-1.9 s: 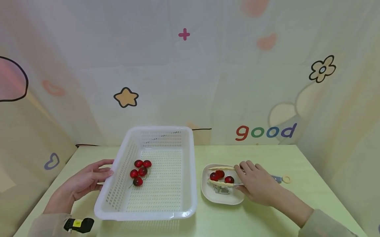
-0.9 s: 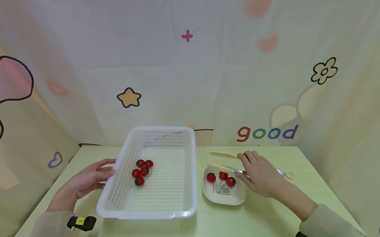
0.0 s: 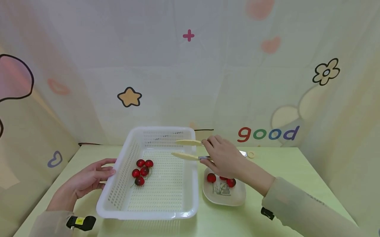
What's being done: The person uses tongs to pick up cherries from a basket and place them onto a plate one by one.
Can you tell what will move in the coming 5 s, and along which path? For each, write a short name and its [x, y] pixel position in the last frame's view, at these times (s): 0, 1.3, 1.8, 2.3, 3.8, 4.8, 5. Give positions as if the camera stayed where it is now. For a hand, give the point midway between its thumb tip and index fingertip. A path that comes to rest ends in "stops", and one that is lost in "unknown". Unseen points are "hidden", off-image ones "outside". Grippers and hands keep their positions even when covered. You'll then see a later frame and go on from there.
cream-tipped metal tongs: [205, 151] [168, 170] [163, 174] [164, 174] [175, 163] [212, 156] [223, 158]
dark red cherry: [140, 180] [140, 180] [139, 181] [140, 180] [144, 162] [179, 150] [191, 148]
right hand: [203, 150] [170, 170] [165, 174] [165, 173] [177, 161] [209, 154] [219, 155]

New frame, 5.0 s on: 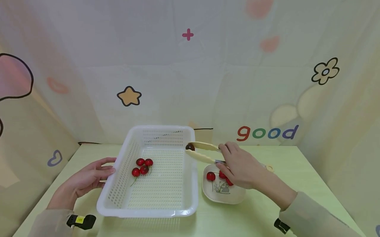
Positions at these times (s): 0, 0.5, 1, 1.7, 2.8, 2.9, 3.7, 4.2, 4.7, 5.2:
cream-tipped metal tongs: [222, 157] [244, 164] [252, 176] [250, 184] [227, 153] [219, 151] [177, 162] [169, 162] stops
dark red cherry: [190, 147] [212, 153] [219, 167] [220, 179] [219, 183] stops
right hand: [218, 154] [237, 161] [243, 172] [243, 181] [222, 152] [215, 151] [178, 160] [170, 160] stops

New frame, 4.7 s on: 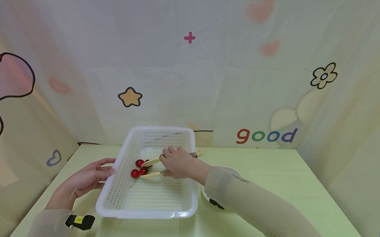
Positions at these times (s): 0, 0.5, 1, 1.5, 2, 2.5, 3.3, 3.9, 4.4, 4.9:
cream-tipped metal tongs: [166, 165] [168, 166] [176, 160] [188, 157] [201, 157] [219, 160] [244, 180] [242, 184] [242, 180] [238, 160]
red cherry: [144, 171] [145, 170] [148, 162] [158, 155] [170, 154] [188, 154] [212, 175] [210, 183] [209, 189] [209, 189]
right hand: [168, 164] [169, 164] [177, 160] [187, 155] [199, 156] [215, 158] [237, 176] [234, 180] [235, 176] [232, 157]

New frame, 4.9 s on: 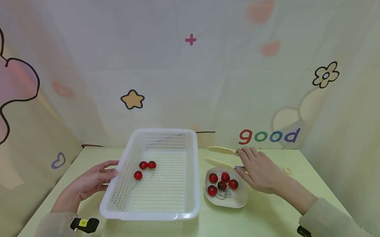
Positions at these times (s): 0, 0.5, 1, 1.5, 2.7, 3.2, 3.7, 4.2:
cream-tipped metal tongs: [241, 161] [211, 149] [185, 151] [174, 155] [176, 154] [180, 151] [193, 148] [211, 148]
red cherry: [152, 165] [152, 165] [152, 165] [152, 165] [152, 156] [153, 152] [164, 146] [180, 144]
right hand: [234, 158] [208, 148] [183, 150] [174, 154] [176, 153] [180, 151] [192, 146] [208, 146]

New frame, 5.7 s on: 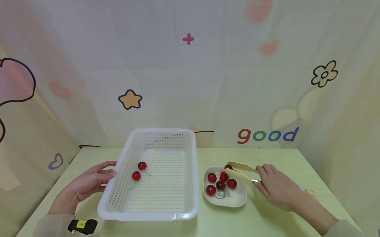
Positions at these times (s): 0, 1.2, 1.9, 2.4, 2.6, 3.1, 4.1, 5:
cream-tipped metal tongs: [261, 177] [258, 174] [225, 153] [203, 152] [194, 155] [174, 162] [164, 168] [163, 171]
red cherry: [228, 169] [231, 179] stops
right hand: [252, 173] [248, 168] [221, 152] [200, 151] [192, 153] [175, 160] [164, 166] [164, 169]

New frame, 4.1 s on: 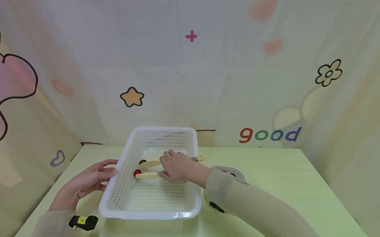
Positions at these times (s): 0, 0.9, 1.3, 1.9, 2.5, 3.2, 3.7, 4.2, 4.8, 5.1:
cream-tipped metal tongs: [166, 167] [164, 169] [166, 167] [168, 169] [181, 163] [213, 158] [233, 167] [250, 182] [264, 192] [264, 196]
red cherry: [137, 173] [145, 173] [145, 170] [144, 171] [154, 163] [185, 154] [204, 161] [221, 173] [232, 184] [233, 188]
right hand: [166, 164] [165, 167] [167, 166] [170, 167] [182, 162] [209, 156] [227, 164] [242, 176] [252, 186] [253, 189]

